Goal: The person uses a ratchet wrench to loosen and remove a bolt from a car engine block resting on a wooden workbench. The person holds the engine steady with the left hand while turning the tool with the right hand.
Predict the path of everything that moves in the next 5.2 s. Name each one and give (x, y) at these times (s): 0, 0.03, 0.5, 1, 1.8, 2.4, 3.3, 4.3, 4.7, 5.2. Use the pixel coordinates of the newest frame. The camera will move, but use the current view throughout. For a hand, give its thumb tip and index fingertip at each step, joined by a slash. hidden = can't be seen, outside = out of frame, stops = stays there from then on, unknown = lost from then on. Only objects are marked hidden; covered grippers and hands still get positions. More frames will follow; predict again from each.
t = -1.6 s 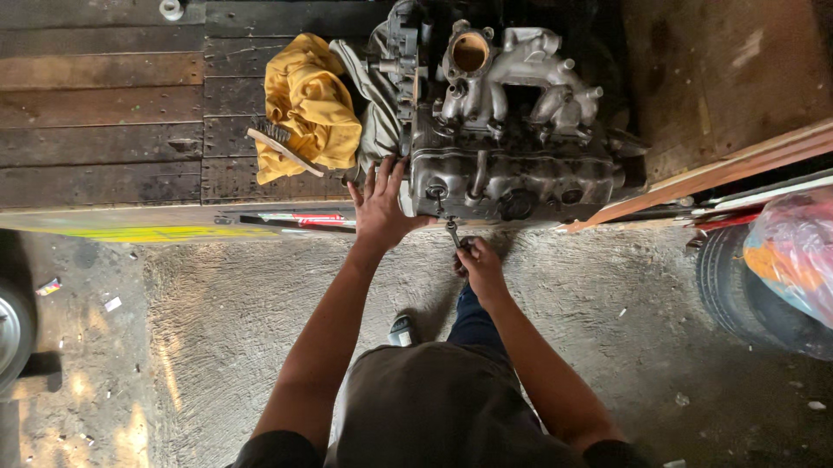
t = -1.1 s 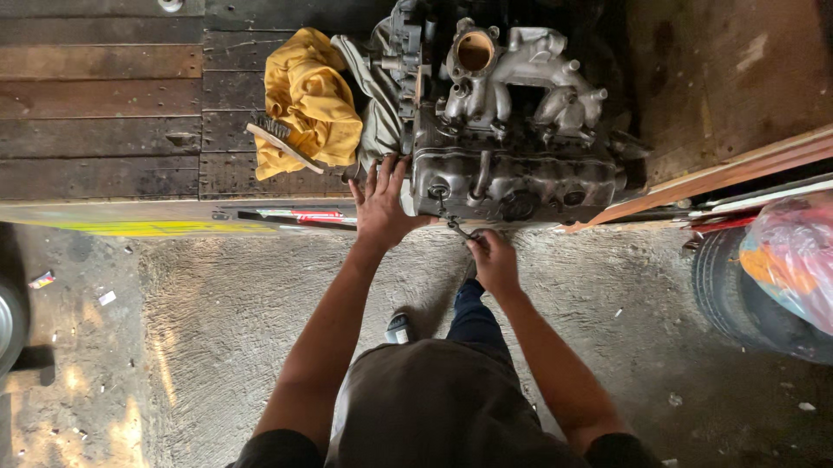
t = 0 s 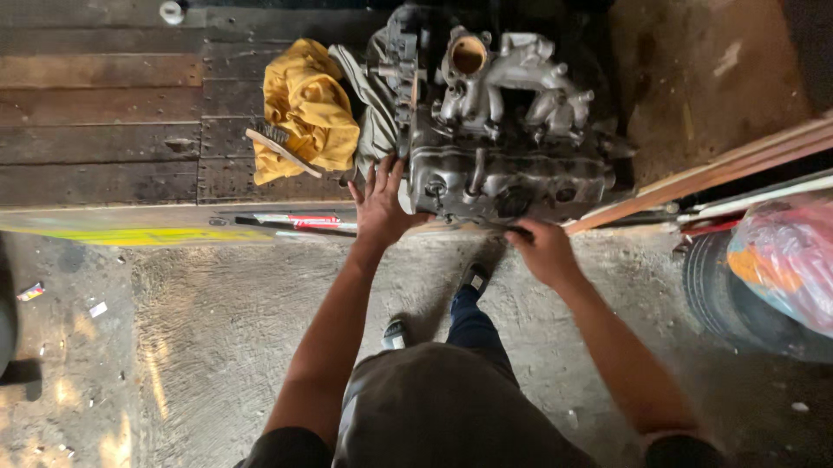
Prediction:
steel wrench: (502, 229) (497, 230) (451, 247) (448, 245) (456, 246) (471, 218) (473, 242) (468, 232) (465, 215) (490, 213)
right hand: (506, 235)/(513, 226) (501, 239)/(505, 233) (453, 256)/(449, 253) (452, 254)/(449, 249) (457, 250)/(453, 247) (483, 233)/(483, 229) (477, 254)/(478, 253) (469, 238)/(470, 234) (478, 224)/(479, 218) (496, 221)/(505, 209)

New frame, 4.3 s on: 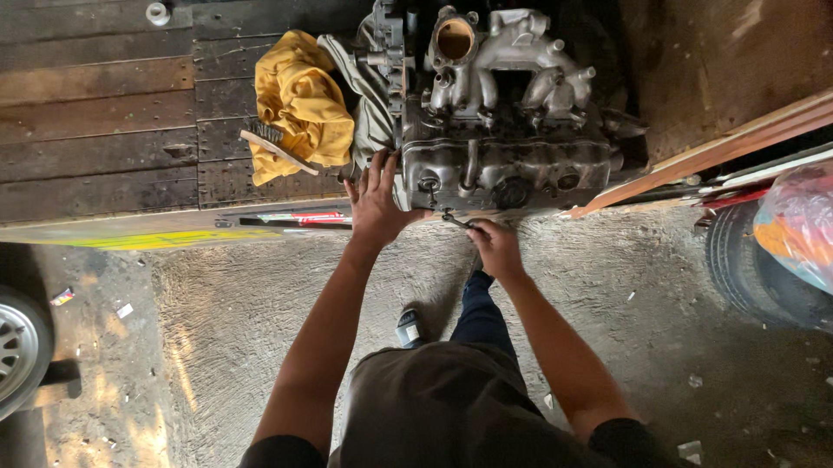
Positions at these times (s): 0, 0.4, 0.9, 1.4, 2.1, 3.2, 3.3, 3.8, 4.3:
steel wrench: (467, 226) (461, 210) (487, 208) (458, 236) (452, 233) (462, 211) (470, 216) (473, 249) (455, 233)
right hand: (469, 232)/(470, 228) (476, 219)/(476, 213) (493, 217)/(502, 203) (459, 243)/(456, 248) (452, 237)/(449, 244) (472, 223)/(476, 221) (474, 224)/(480, 220) (475, 254)/(474, 249) (456, 242)/(454, 240)

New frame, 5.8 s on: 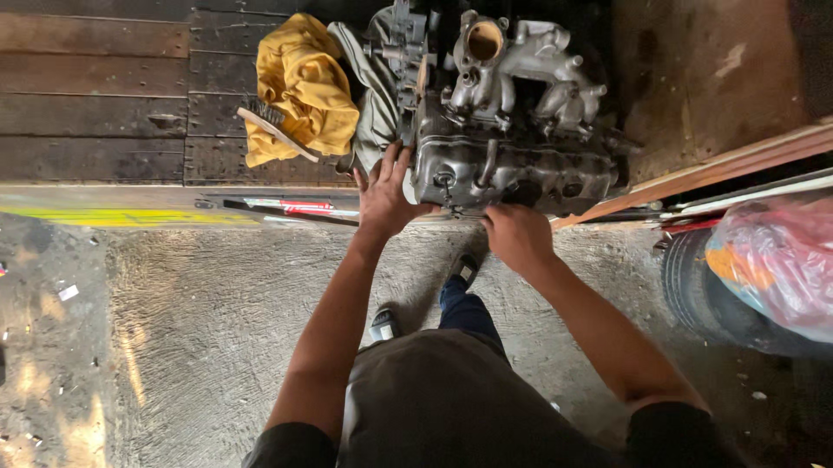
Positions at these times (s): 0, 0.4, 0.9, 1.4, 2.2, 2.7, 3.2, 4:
steel wrench: (480, 213) (485, 251) (448, 236) (446, 233) (480, 223) (477, 209) (459, 240) (452, 228)
right hand: (484, 219)/(492, 218) (487, 261)/(486, 256) (447, 242)/(447, 240) (444, 242)/(444, 240) (480, 226)/(491, 224) (480, 215)/(488, 207) (459, 245)/(459, 241) (451, 231)/(454, 230)

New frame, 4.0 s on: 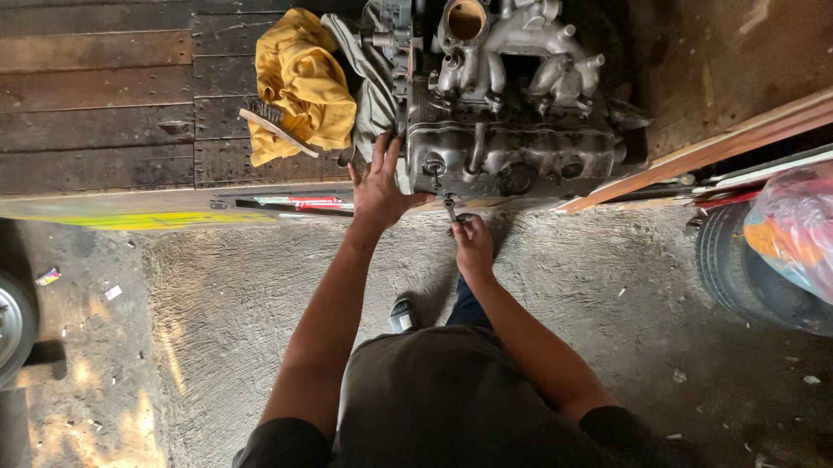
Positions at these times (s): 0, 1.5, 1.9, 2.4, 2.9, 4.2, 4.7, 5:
steel wrench: (454, 220) (463, 240) (451, 223) (449, 222) (471, 209) (451, 222) (448, 215) (461, 210)
right hand: (453, 223)/(457, 222) (463, 244)/(463, 242) (452, 229)/(451, 226) (448, 225)/(448, 223) (478, 218)/(481, 212) (452, 228)/(452, 227) (448, 221)/(446, 219) (462, 216)/(466, 213)

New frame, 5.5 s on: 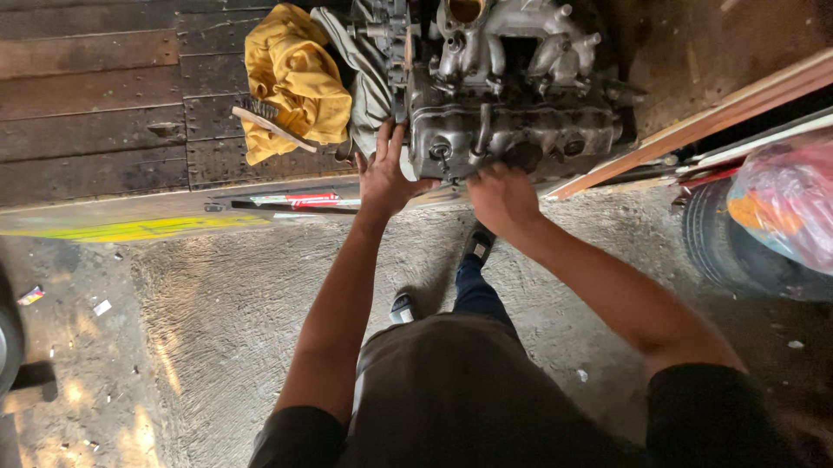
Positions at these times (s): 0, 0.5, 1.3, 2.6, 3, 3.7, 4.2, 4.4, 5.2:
steel wrench: (467, 181) (480, 203) (443, 206) (468, 211) (449, 214) (446, 212) (461, 199) (464, 189) (471, 232)
left hand: (438, 190)/(398, 121) (435, 185)/(394, 117) (427, 188)/(385, 120) (430, 191)/(391, 120) (427, 190)/(387, 123) (429, 194)/(389, 126) (428, 193)/(385, 127) stops
right hand: (482, 192)/(478, 184) (486, 212)/(484, 209) (447, 214)/(445, 209) (477, 220)/(476, 216) (455, 223)/(454, 221) (450, 219)/(450, 215) (471, 206)/(475, 202) (472, 197)/(474, 193) (475, 244)/(471, 240)

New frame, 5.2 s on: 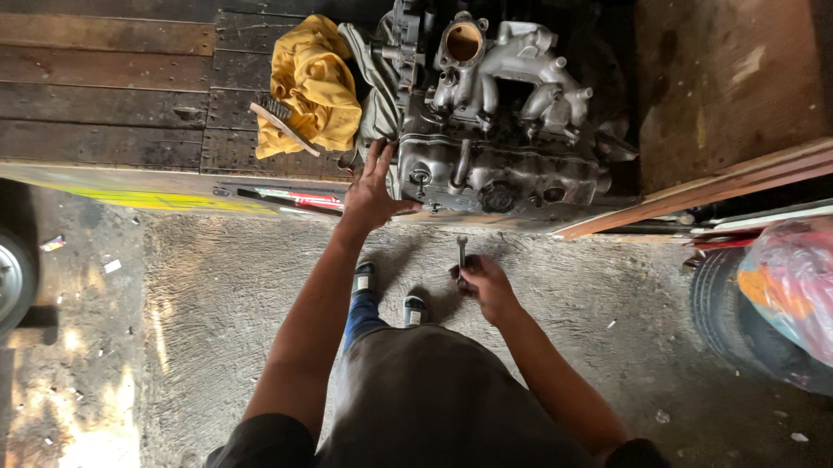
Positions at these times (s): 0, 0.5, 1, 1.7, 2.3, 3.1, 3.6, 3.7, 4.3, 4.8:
steel wrench: (462, 259) (441, 240) (449, 229) (461, 220) (445, 237) (461, 221) (487, 210) (502, 215) (443, 240) (450, 228)
right hand: (465, 271)/(461, 267) (443, 248)/(445, 246) (448, 234)/(451, 232) (472, 228)/(469, 218) (447, 246)/(448, 238) (468, 230)/(474, 220) (484, 216)/(485, 205) (503, 229)/(502, 218) (446, 246)/(447, 242) (450, 236)/(455, 231)

